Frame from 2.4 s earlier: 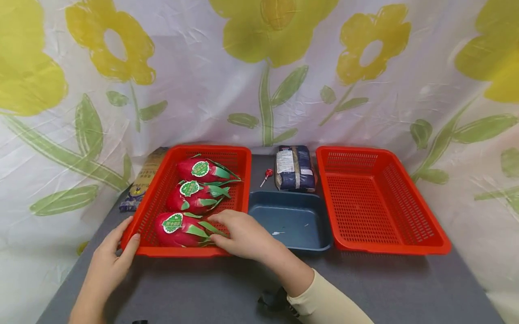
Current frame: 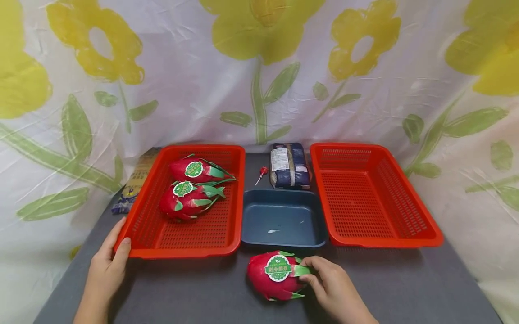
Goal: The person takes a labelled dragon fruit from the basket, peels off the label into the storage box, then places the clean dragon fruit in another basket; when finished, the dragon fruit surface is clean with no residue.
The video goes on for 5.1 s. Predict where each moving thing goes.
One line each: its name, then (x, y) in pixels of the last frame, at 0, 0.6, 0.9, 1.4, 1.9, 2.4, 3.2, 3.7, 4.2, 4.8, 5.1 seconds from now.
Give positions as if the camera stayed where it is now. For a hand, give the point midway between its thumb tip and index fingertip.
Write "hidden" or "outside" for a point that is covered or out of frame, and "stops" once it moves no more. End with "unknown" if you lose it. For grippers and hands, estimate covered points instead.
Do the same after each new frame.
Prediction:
pink dragon fruit: (275, 275) (276, 274) (274, 275) (268, 280) (261, 280) (257, 279) (265, 280) stops
round green and white label: (278, 267) (278, 265) (276, 266) (270, 274) (268, 275) (264, 276) (274, 218) (267, 227) (268, 231) stops
left hand: (125, 226) (139, 234) (205, 255) (255, 272) (255, 272) (254, 271) (251, 272) (249, 273) (248, 273) (254, 275) (255, 277)
right hand: (293, 271) (291, 267) (290, 267) (283, 274) (263, 266) (257, 268) (271, 218) (263, 225) (267, 229) (274, 219) (304, 220)

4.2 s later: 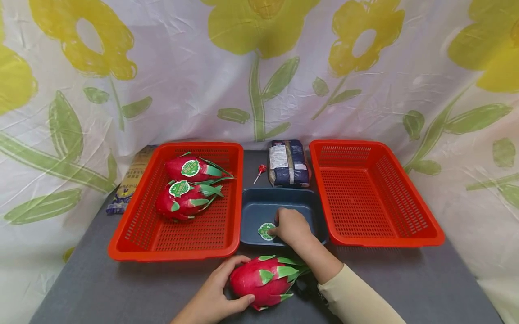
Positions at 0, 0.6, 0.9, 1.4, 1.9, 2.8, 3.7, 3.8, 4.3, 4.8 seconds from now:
pink dragon fruit: (263, 282) (265, 283) (266, 284) (267, 288) (273, 288) (364, 208) (369, 223) (370, 224) (359, 224) (359, 224)
left hand: (248, 274) (254, 277) (255, 279) (259, 286) (261, 282) (348, 206) (357, 221) (357, 220) (344, 213) (226, 219)
right hand: (266, 229) (274, 219) (304, 220) (376, 229) (388, 237) stops

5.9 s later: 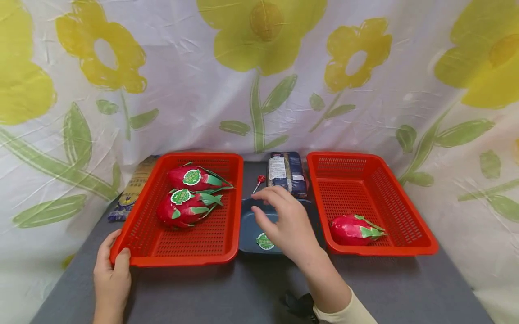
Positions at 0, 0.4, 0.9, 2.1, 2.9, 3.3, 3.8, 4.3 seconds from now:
pink dragon fruit: (185, 208) (185, 208) (180, 209) (183, 209) (255, 253) (268, 284) stops
round green and white label: (181, 196) (181, 196) (181, 196) (186, 189) (264, 235) (275, 268) stops
left hand: (118, 236) (120, 236) (120, 236) (120, 236) (120, 236) (121, 236) (125, 240) (233, 273)
right hand: (246, 204) (197, 210) (191, 214) (199, 211) (275, 265) (284, 294) (281, 291) (281, 291)

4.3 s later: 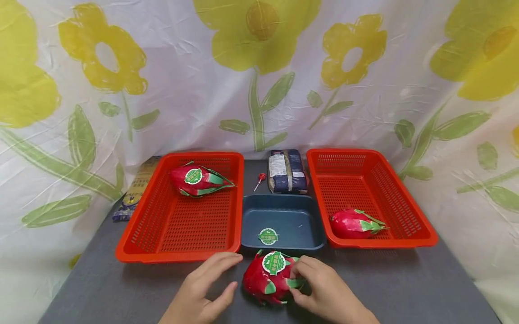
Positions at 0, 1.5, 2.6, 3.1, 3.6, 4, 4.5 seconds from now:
round green and white label: (273, 263) (272, 262) (299, 208) (281, 221) (285, 228) stops
left hand: (236, 268) (262, 271) stops
right hand: (283, 285) (269, 255) (298, 208) (279, 219) (285, 220) (279, 216) (316, 213)

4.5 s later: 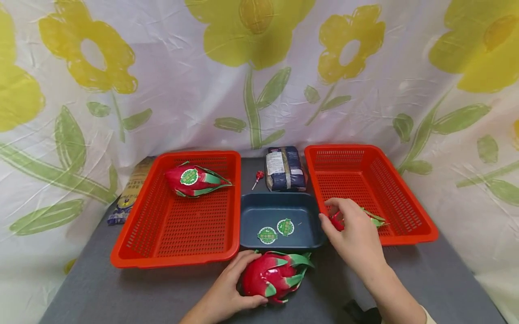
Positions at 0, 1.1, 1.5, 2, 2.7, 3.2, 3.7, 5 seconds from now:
pink dragon fruit: (272, 276) (282, 288) (306, 260) (344, 197) (354, 177) (349, 192) (348, 191) (339, 191)
left hand: (260, 273) (269, 283) (288, 258) (328, 193) (342, 178) (337, 189) (338, 191) (266, 191)
right hand: (316, 212) (406, 218) (410, 215) stops

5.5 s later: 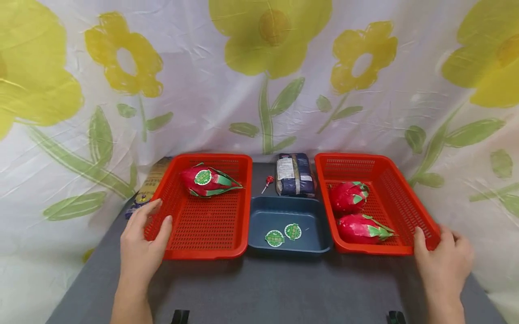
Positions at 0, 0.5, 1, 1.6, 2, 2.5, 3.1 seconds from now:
pink dragon fruit: (205, 181) (205, 181) (205, 181) (205, 181) (203, 181) (201, 181) (192, 161)
left hand: (164, 208) (139, 227) stops
right hand: (419, 226) (346, 198) (265, 169) (212, 161) (213, 176) (212, 184) (206, 160)

